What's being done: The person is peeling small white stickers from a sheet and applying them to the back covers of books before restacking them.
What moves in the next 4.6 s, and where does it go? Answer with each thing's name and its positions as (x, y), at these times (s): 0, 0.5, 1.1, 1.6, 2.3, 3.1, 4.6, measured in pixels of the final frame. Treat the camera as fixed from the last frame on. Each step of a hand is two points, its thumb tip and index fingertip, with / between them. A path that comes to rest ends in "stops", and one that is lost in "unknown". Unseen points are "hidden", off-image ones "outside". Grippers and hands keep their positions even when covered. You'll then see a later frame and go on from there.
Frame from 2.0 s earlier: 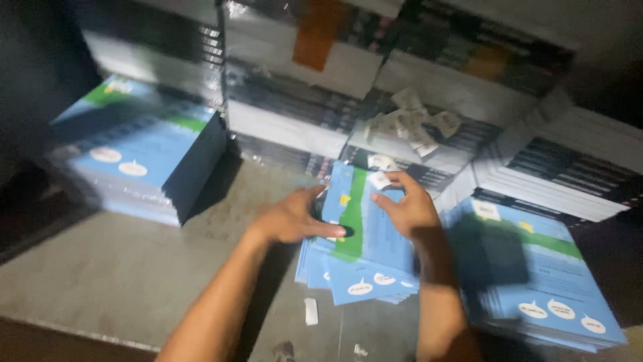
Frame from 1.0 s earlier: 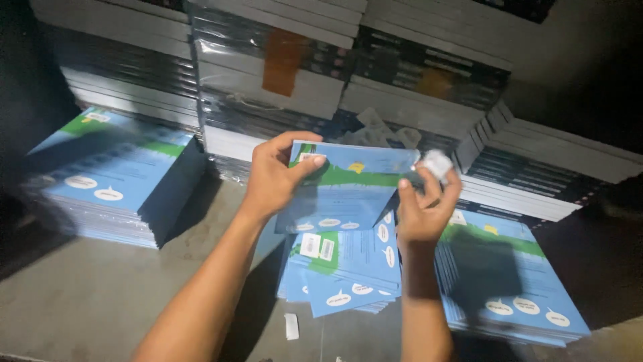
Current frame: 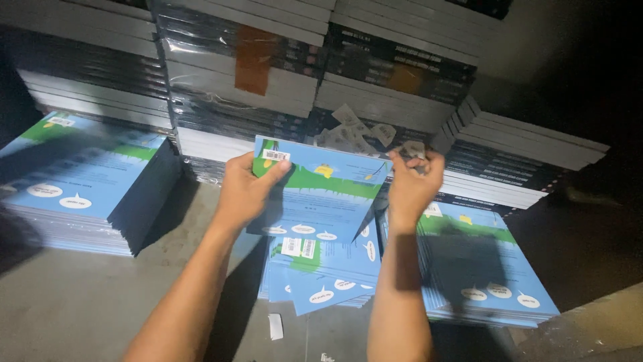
blue book with green stripe: (316, 189) (312, 192) (313, 195) (318, 195) (313, 191) (318, 193) (302, 189)
white barcode sticker: (413, 151) (426, 139) (423, 134) (424, 133) (427, 134) (415, 141) (394, 135)
left hand: (294, 163)/(279, 178) (284, 168)/(270, 184) (286, 172)/(269, 189) (288, 174)/(273, 189) (300, 173)/(277, 182) (303, 175)/(282, 183) (285, 189)/(267, 180)
right hand: (394, 156)/(419, 150) (401, 157)/(437, 149) (407, 163)/(425, 148) (408, 165)/(410, 162) (405, 155)/(433, 152) (405, 159)/(414, 155) (339, 165)/(342, 165)

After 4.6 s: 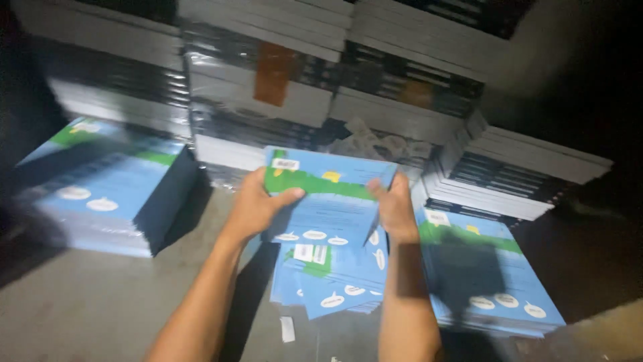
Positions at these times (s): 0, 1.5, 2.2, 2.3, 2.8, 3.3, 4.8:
blue book with green stripe: (325, 197) (223, 226) stops
blue book with green stripe: (340, 257) (339, 247) (353, 249) (349, 242) (338, 234) stops
white barcode sticker: (303, 252) (303, 252) (303, 252) (303, 252) (293, 236) stops
narrow white barcode sticker: (320, 254) (320, 254) (320, 254) (320, 254) (304, 240) (309, 242) (310, 243)
left hand: (308, 196)/(291, 186) (277, 260)/(298, 239) (341, 232)/(341, 226) (333, 221)/(301, 206) (311, 227)/(302, 215) (290, 215)/(297, 214) (291, 211)/(297, 212)
right hand: (362, 173)/(365, 173) (295, 198)/(301, 187) (335, 212)/(326, 191) (344, 205)/(333, 196) (344, 212)/(334, 205) (313, 220)/(301, 218) (309, 215)/(302, 215)

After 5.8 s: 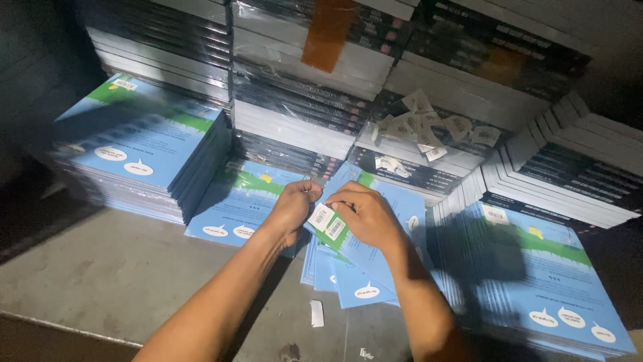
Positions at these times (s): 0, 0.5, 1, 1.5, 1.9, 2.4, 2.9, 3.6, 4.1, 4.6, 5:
right hand: (337, 200)/(326, 203) (338, 206)/(331, 209) (342, 211)/(334, 212) (339, 206)/(328, 208) (334, 210)/(332, 209) (333, 207)/(334, 206) (328, 213)/(328, 205) (334, 204)/(332, 205) (327, 211)/(324, 212) stops

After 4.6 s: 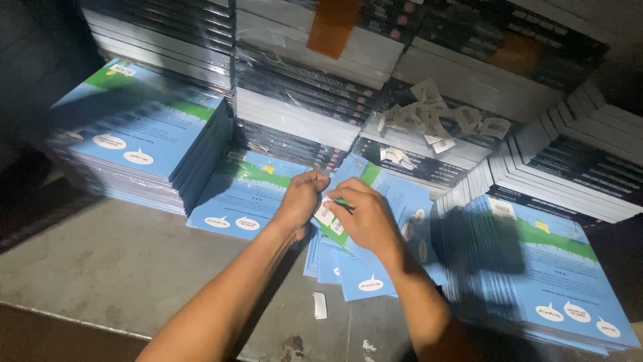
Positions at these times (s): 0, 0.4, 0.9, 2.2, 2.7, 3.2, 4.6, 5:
blue book with green stripe: (373, 212) (373, 212) (373, 212) (374, 212) (372, 217) (374, 217) (362, 189) (363, 191)
white barcode sticker: (325, 213) (325, 214) (324, 216) (344, 208) (420, 125) hidden hidden hidden
left hand: (322, 181)/(327, 189) (323, 182)/(328, 188) (323, 179)/(326, 186) (326, 180)/(329, 188) (341, 209)/(330, 189) (339, 200)/(331, 186) (334, 184)/(338, 179) (337, 187)/(341, 180)
right hand: (330, 203)/(326, 197) (333, 206)/(327, 200) (331, 210)/(325, 211) (335, 211)/(349, 219) (411, 128)/(423, 129) (372, 193)/(361, 187) (347, 204)/(339, 204) (350, 200)/(341, 201)

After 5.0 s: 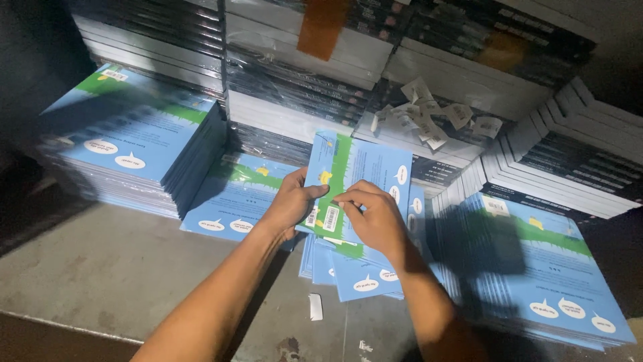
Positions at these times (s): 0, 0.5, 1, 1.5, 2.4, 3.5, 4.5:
narrow white barcode sticker: (331, 218) (332, 218) (331, 218) (332, 219) (331, 220) (340, 186) (332, 167)
left hand: (331, 188)/(335, 180) (331, 188)/(333, 180) (331, 188)/(334, 180) (331, 187)/(334, 178) (331, 186)/(334, 177) (344, 186)/(343, 185) (328, 189)/(332, 168)
right hand: (345, 201)/(335, 202) (346, 205)/(338, 205) (346, 205)/(335, 207) (340, 203)/(331, 207) (337, 209)/(334, 213) (350, 193)/(343, 183) (340, 206)/(331, 209)

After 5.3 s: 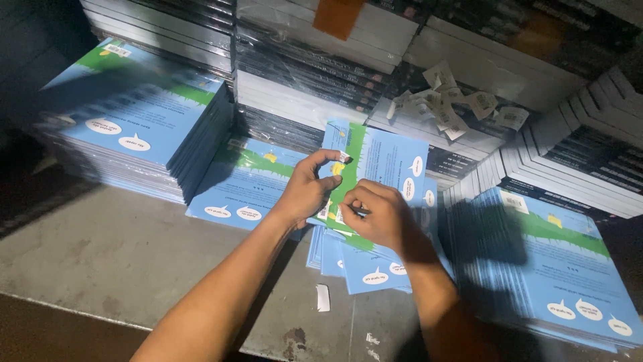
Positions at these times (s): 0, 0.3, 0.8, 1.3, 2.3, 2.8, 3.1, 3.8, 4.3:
narrow white barcode sticker: (344, 157) (347, 160) (348, 165) (345, 178) (344, 158) (347, 160) (349, 162) (351, 165) (353, 176)
left hand: (338, 177)/(346, 157) (338, 178)/(345, 161) (338, 181)/(347, 168) (349, 183)/(348, 185) (342, 181)/(343, 166) (340, 182)/(343, 168) (339, 182)/(344, 168) (339, 183)/(348, 168) (352, 181)/(358, 176)
right hand: (346, 202)/(346, 207) (347, 209)/(349, 215) (363, 195)/(360, 192) (371, 174)/(370, 174) (358, 199)/(353, 198) (357, 206)/(354, 205) (357, 203)/(357, 209) (370, 199)/(366, 201) (359, 177)/(361, 178)

